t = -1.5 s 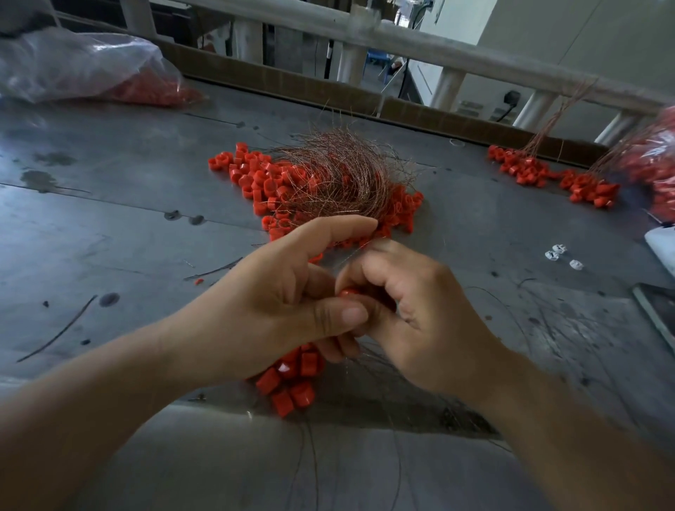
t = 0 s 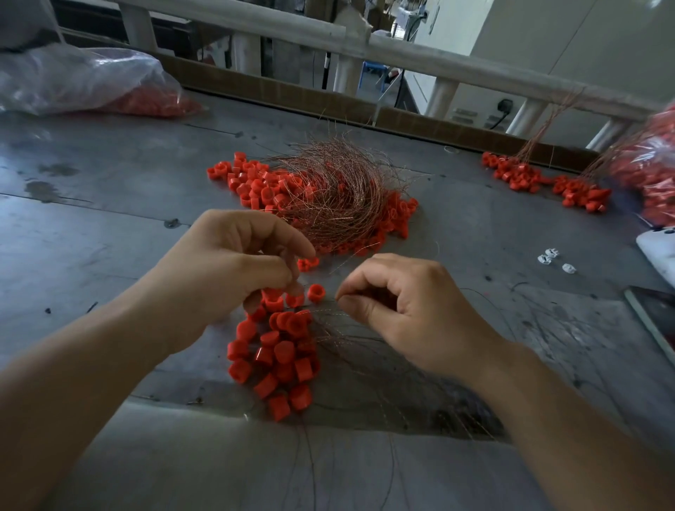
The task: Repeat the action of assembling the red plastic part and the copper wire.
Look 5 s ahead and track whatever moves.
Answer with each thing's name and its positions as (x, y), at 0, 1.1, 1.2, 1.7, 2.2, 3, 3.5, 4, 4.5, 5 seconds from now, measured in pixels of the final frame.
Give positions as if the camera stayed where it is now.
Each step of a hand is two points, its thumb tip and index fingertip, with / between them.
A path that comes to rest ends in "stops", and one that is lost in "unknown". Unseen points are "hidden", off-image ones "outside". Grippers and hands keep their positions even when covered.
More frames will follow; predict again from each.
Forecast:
red plastic seal with copper wire: (294, 298) (294, 324) stops
red plastic cup-shaped cap: hidden (252, 231) (247, 232) (273, 241) (316, 255) (317, 259) (318, 264) (333, 254) (334, 264) (350, 257)
thin copper wire: hidden (399, 222) (400, 222) (350, 248) (361, 242) (350, 251) (354, 253) (353, 253) (349, 268) (366, 258)
left hand: (293, 281)/(322, 256) (259, 234)/(263, 220) (256, 234)/(257, 218) (343, 263)/(341, 251) (334, 277)/(345, 246) (335, 291)/(353, 246) (338, 302)/(359, 252) (345, 287)/(343, 250) (351, 297)/(345, 257) (343, 275)/(364, 240)
right hand: (331, 300)/(332, 301) (406, 211)/(409, 219) (411, 208)/(412, 219) (380, 241)/(364, 216) (392, 218)/(391, 208) (369, 245)/(366, 238) (368, 250)/(366, 248) (359, 257)/(356, 255) (346, 271)/(345, 269) (366, 259)/(363, 260)

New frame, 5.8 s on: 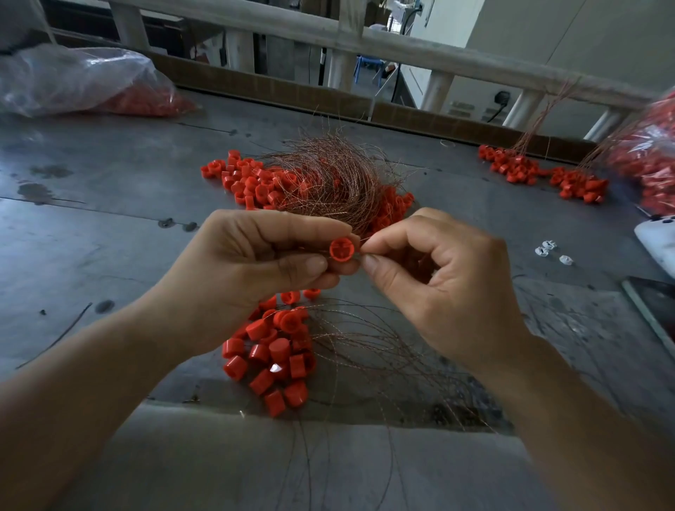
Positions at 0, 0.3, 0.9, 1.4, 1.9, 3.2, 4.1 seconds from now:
red plastic cup-shaped cap: (342, 250) (341, 250) (339, 249) (340, 250) (340, 261) (342, 269) (332, 260)
thin copper wire: (359, 250) (359, 251) (358, 247) (361, 264) (378, 235) (364, 241) (344, 248)
small red plastic insert: hidden hidden hidden hidden hidden (413, 228) (358, 252)
left hand: (326, 271)/(355, 229) (326, 268)/(357, 225) (324, 262)/(353, 229) (323, 271)/(358, 247) (325, 277)/(355, 256) (332, 285)/(361, 265) (325, 274)/(350, 253)
right hand: (360, 254)/(357, 254) (361, 253)/(359, 256) (369, 258)/(357, 255) (348, 273)/(380, 251) (422, 215)/(436, 232) (395, 234)/(400, 215) (358, 268)/(351, 240)

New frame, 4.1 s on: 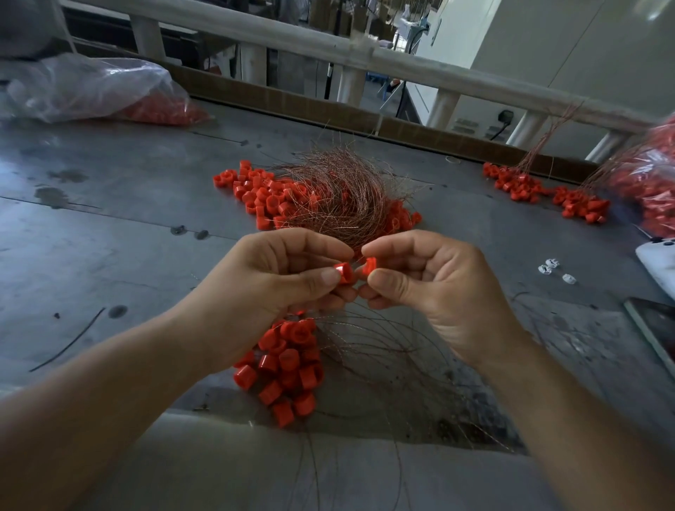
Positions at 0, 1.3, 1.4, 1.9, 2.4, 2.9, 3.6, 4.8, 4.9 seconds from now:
red plastic cup-shaped cap: (344, 274) (337, 283) (339, 285) (344, 286) (347, 286) (353, 295) (356, 304) (358, 281) (347, 269)
small red plastic insert: (369, 267) (348, 282) (347, 284) (350, 286) (352, 286) (358, 295) (359, 304) hidden hidden
left hand: (338, 287)/(361, 267) (336, 296)/(355, 284) (339, 297)/(357, 286) (345, 301)/(362, 285) (345, 299)/(366, 281) (347, 310)/(374, 291) (376, 334)/(383, 254) (372, 291)/(375, 228) (355, 264)/(364, 214)
right hand: (369, 282)/(362, 254) (337, 295)/(338, 266) (339, 297)/(338, 267) (340, 298)/(339, 272) (345, 292)/(344, 257) (341, 302)/(349, 271) (341, 307)/(336, 302) (332, 316)/(340, 266) (339, 295)/(346, 265)

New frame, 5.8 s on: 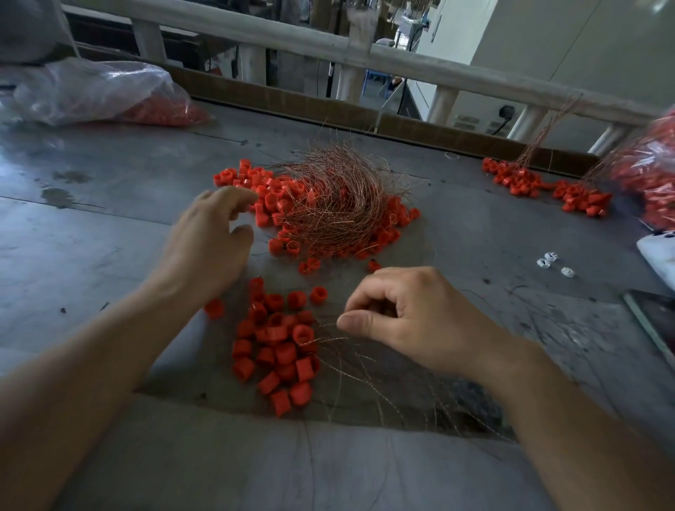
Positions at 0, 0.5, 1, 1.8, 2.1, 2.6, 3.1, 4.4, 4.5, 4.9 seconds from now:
red plastic cup-shaped cap: (263, 220) (246, 228) (225, 225) (322, 271) (322, 268) (327, 269) hidden (328, 258) (331, 251) (336, 256)
thin copper wire: hidden hidden hidden hidden (354, 249) (341, 255) hidden (361, 249) (363, 250) (359, 253)
left hand: (241, 224)/(256, 186) (231, 233)/(256, 196) (228, 221)/(238, 212) (323, 291)/(354, 243) (321, 289)/(355, 250) (360, 292)/(368, 228) (366, 325)/(366, 306) (338, 288)/(355, 246) (347, 278)/(361, 235) (340, 284)/(363, 243)
right hand: (327, 320)/(341, 320) (337, 293)/(345, 299) (344, 280)/(352, 291) (361, 265)/(340, 225) (374, 247)/(366, 240) (352, 256)/(351, 240) (328, 282)/(338, 224) (376, 246)/(377, 252) (377, 245)/(376, 253) (367, 254)/(367, 259)

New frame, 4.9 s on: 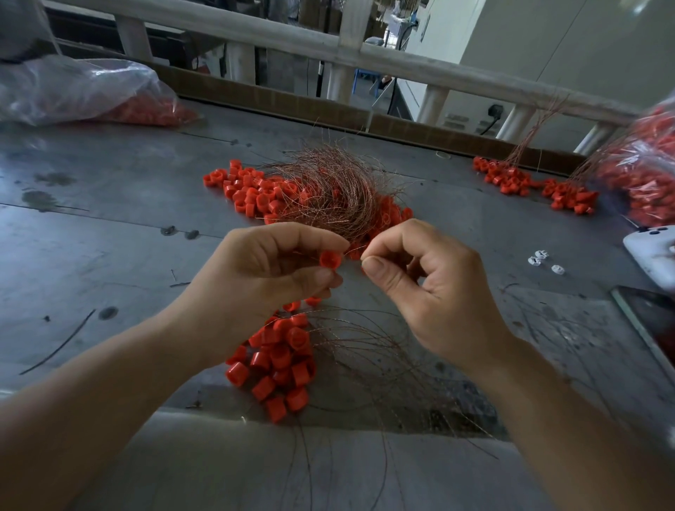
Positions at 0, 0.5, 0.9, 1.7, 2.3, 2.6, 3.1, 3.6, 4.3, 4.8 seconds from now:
red plastic cup-shaped cap: (330, 259) (341, 262) (343, 264) (342, 265) (344, 267) (348, 277) (340, 261) (341, 265) (340, 264) (346, 269)
thin copper wire: (353, 256) (359, 251) (361, 254) (360, 257) (362, 260) (364, 284) (358, 255) (360, 259) stops
left hand: (334, 287)/(358, 245) (334, 289)/(362, 235) (327, 279)/(360, 234) (327, 282)/(358, 239) (337, 287)/(357, 256) (336, 293)/(363, 273) (326, 281)/(354, 253) (332, 295)/(360, 257) stops
right hand: (361, 256)/(361, 261) (349, 267)/(349, 277) (353, 266)/(356, 279) (354, 268)/(356, 278) (362, 277)/(365, 265) (349, 295)/(368, 287) (346, 276)/(352, 279) (351, 280)/(354, 288) (344, 279)/(356, 286) (345, 281)/(359, 292)

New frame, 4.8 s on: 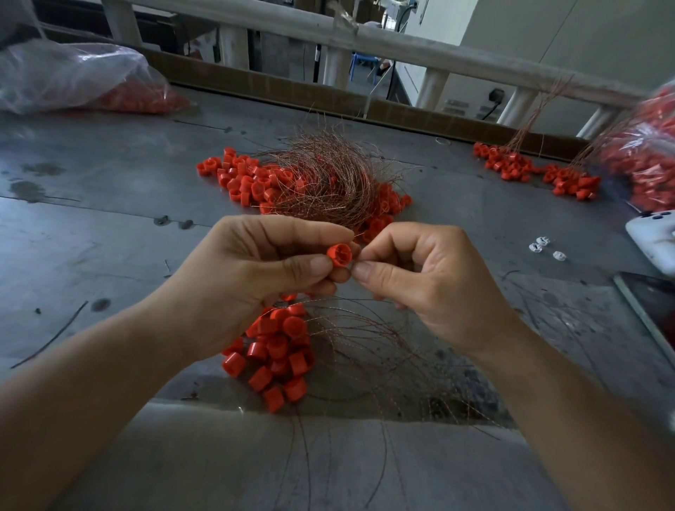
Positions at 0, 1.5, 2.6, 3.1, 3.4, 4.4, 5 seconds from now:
red plastic cup-shaped cap: (340, 254) (336, 254) (336, 257) (334, 262) (332, 260) (330, 258) (330, 268)
small red plastic insert: hidden hidden hidden (388, 233) (366, 244) (337, 257) (336, 267)
left hand: (328, 276)/(355, 241) (324, 277)/(355, 241) (326, 277)/(353, 253) (323, 280)/(354, 257) (325, 278)/(355, 254) (327, 275)/(343, 248) (327, 285)/(348, 263)
right hand: (340, 268)/(354, 279) (347, 270)/(346, 268) (361, 248)/(357, 239) (392, 234)/(381, 224) (373, 244)/(357, 234) (329, 266)/(328, 236) (326, 278)/(330, 253)

